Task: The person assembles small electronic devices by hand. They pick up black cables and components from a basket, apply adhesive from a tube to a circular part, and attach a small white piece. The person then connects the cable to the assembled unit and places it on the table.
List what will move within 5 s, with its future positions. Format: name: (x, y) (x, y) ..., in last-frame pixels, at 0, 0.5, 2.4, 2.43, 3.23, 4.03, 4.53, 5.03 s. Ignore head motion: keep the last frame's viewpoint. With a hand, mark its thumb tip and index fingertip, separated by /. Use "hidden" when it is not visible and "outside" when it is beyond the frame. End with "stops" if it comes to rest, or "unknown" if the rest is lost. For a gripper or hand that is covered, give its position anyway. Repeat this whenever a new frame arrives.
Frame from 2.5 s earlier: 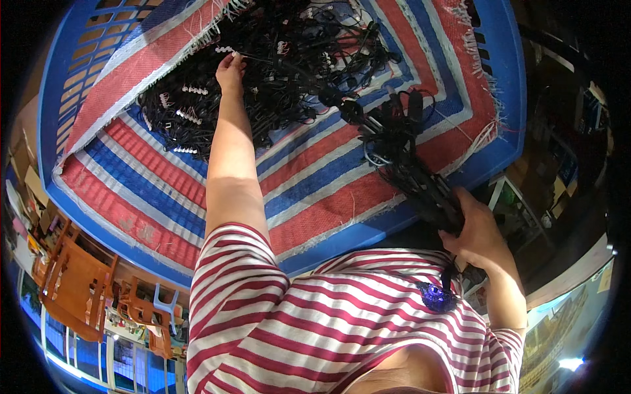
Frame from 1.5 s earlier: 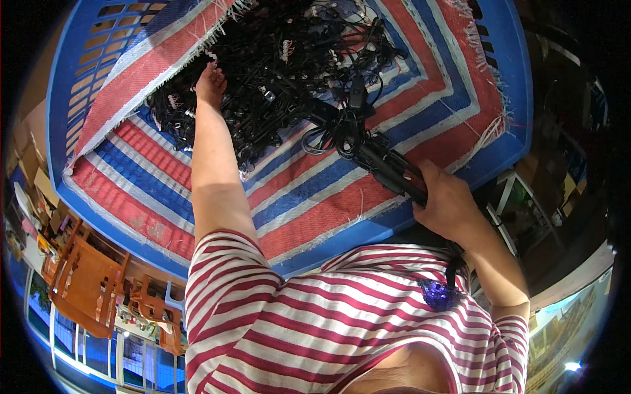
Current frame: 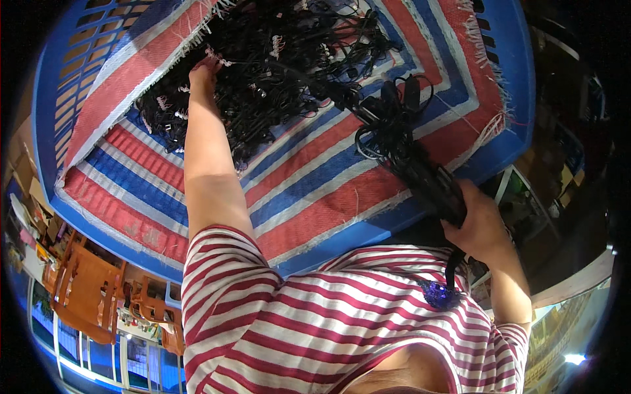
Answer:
left hand: (212, 58)/(211, 56) (214, 56)/(213, 54) (245, 49)/(249, 48) (246, 49)/(249, 48) (262, 51)/(259, 49) (256, 55)/(256, 57) (261, 55)/(255, 57) (269, 47)/(267, 47)
right hand: (449, 220)/(453, 187) (439, 216)/(442, 185) (439, 236)/(441, 195) (438, 236)/(440, 194) (431, 232)/(433, 194) stops

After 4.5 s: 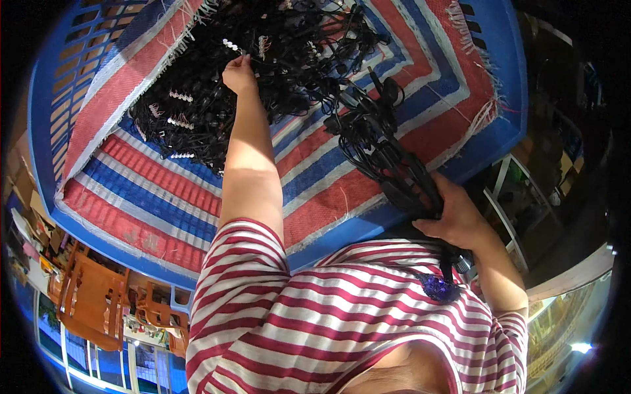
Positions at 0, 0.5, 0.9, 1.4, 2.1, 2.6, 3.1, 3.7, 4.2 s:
bundle of black gooseneck lamp cables: (387, 158) (388, 158) (391, 156) (393, 157) (395, 154) (393, 154) (396, 151) (399, 148) (412, 185)
left hand: (249, 57)/(243, 59) (256, 48)/(254, 48) (257, 47)/(258, 47) (244, 62)/(242, 62) (252, 58)/(249, 64) (248, 60)/(252, 59) (251, 57)/(252, 62) (251, 44)/(252, 41) (244, 55)/(251, 56)
right hand: (420, 224)/(420, 182) (421, 224)/(422, 184) (422, 224)/(422, 182) (420, 221)/(421, 181) (420, 221)/(422, 183) (419, 219)/(420, 178) (418, 218)/(419, 177) (418, 215)/(419, 169) (442, 251)/(444, 211)

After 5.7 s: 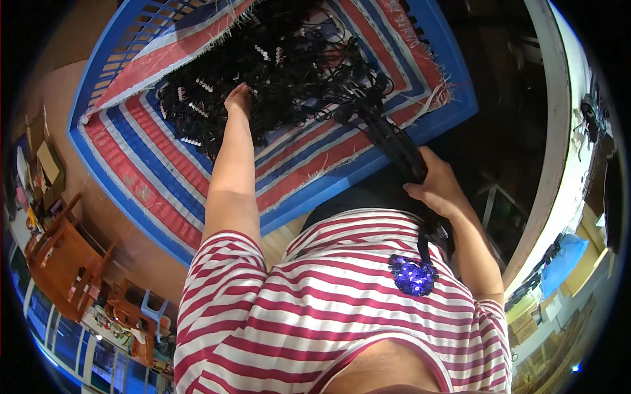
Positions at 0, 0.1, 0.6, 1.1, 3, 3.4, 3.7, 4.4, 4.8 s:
bundle of black gooseneck lamp cables: (392, 140) (396, 141) (404, 135) (412, 132) (416, 82) (424, 98) (387, 152) (357, 186) (364, 185)
left hand: (246, 87)/(244, 85) (252, 93)/(252, 92) (310, 140)/(308, 135) (333, 184)/(329, 168) (257, 87)/(256, 86) (259, 58)/(273, 65) (241, 44)/(268, 49) (246, 45)/(249, 45) (250, 54)/(253, 54)
right hand: (408, 187)/(414, 159) (410, 188)/(415, 162) (408, 176)/(411, 154) (407, 164)/(409, 153) (415, 114)/(405, 93) (435, 157)/(422, 126) (426, 223)/(411, 187) (412, 227)/(395, 199) (417, 237)/(403, 207)

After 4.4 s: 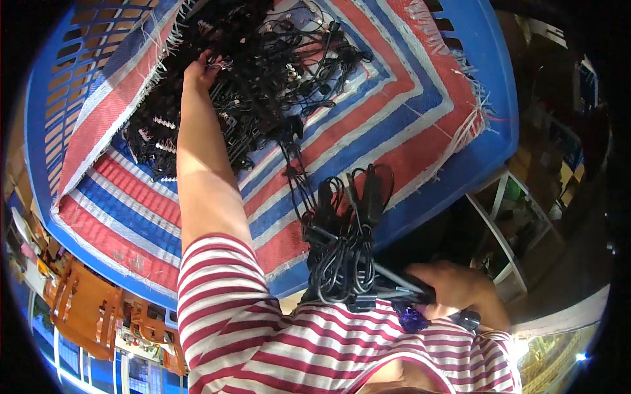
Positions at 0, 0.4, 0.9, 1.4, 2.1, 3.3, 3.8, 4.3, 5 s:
bundle of black gooseneck lamp cables: (360, 261) (368, 255) (424, 257) (401, 262) (410, 258) (436, 384) outside hidden hidden
black lamp cable assembly with white LED boards: (258, 98) (266, 114) (281, 156) (275, 145) (278, 125) outside hidden hidden hidden
left hand: (203, 56)/(208, 55) (204, 77)/(209, 74) (212, 162)/(218, 156) (225, 158)/(219, 145) (221, 121)/(230, 123) unknown
right hand: (419, 312)/(404, 276) (425, 313)/(413, 276) (448, 319)/(443, 290) (435, 311)/(428, 282) (440, 314)/(435, 276) (442, 373)/(444, 354) outside/(485, 392) outside/(525, 386) outside/(544, 378)

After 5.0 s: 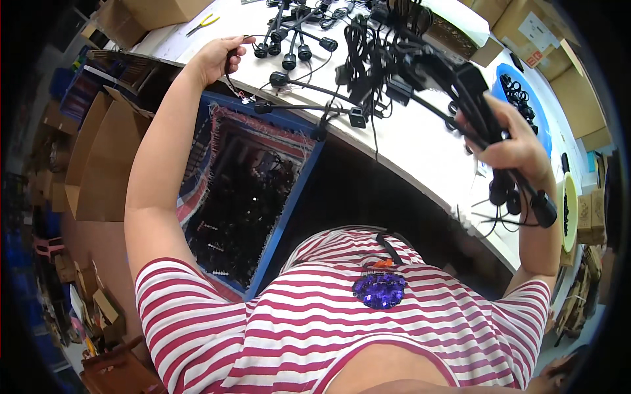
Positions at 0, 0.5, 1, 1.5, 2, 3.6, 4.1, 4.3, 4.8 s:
bundle of black gooseneck lamp cables: (449, 84) (435, 12) (449, 2) outside (306, 43) (305, 29) stops
black lamp cable assembly with white LED boards: (291, 98) (291, 93) (280, 91) (279, 80) (282, 89) (273, 88) (278, 78) (284, 79) (282, 83)
left hand: (242, 37)/(254, 41) (238, 56)/(245, 60) (239, 58)/(249, 60) (239, 55)/(249, 55) (224, 59)/(247, 65) (234, 107)/(235, 90) (266, 59)/(264, 45) (286, 68)/(285, 47) (284, 64)/(275, 64)
right hand: (488, 157)/(460, 126) (487, 64)/(444, 39) outside outside (308, 5)/(316, 6) (313, 77)/(323, 57) (307, 62)/(306, 53) (296, 70)/(302, 57) (303, 62)/(308, 61)

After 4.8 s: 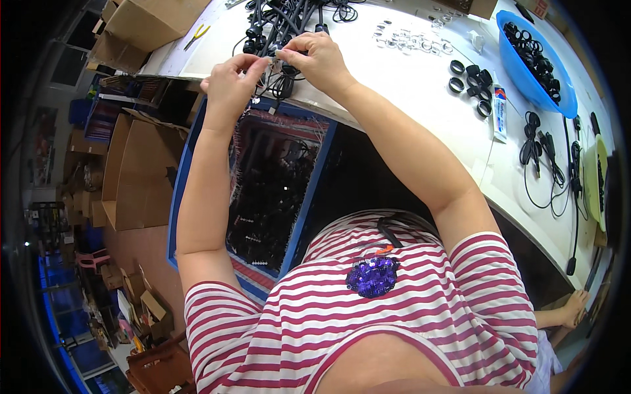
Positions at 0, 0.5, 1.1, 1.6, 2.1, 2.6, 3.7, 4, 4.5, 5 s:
left hand: (262, 61)/(256, 63) (271, 68)/(269, 66) (263, 65)/(261, 61) (258, 60)/(261, 59) (267, 66)/(270, 69) (257, 60)/(262, 60) (258, 67)/(266, 65) (274, 65)/(269, 62) (259, 62)/(263, 60) (259, 59)/(265, 63)
right hand: (281, 54)/(288, 51) (286, 62)/(292, 61) (274, 52)/(272, 53) (275, 60)/(278, 58) (279, 62)/(282, 65) (277, 56)/(279, 59) (275, 61)/(275, 68) (286, 59)/(292, 55) (270, 60)/(274, 60) (272, 59)/(273, 60)

